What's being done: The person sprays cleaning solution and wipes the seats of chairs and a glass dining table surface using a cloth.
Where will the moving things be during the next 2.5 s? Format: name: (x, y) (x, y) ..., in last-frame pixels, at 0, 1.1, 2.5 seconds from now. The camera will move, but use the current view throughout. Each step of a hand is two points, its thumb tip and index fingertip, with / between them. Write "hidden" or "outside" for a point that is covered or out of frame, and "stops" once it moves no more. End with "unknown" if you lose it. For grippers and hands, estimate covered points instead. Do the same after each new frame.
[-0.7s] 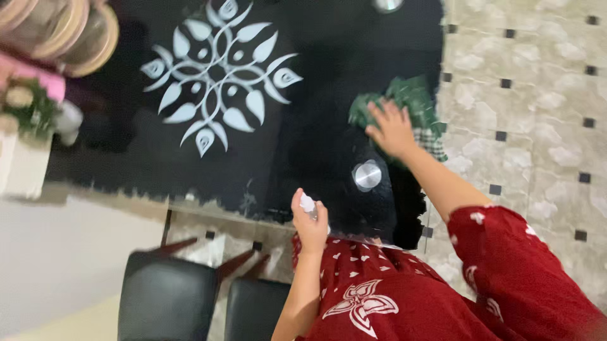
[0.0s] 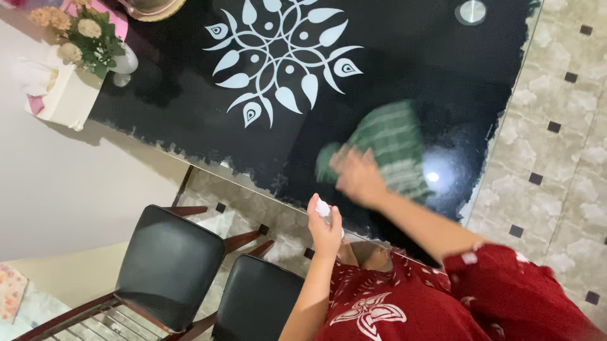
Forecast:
green checked cloth: (384, 152) (387, 157) (447, 178)
small white spray bottle: (323, 210) (362, 219) (425, 239)
left hand: (335, 208)/(316, 195) (369, 211)/(345, 207) (431, 230)/(422, 232)
right hand: (342, 187)/(336, 164) (381, 205)/(361, 190) (422, 218)/(407, 198)

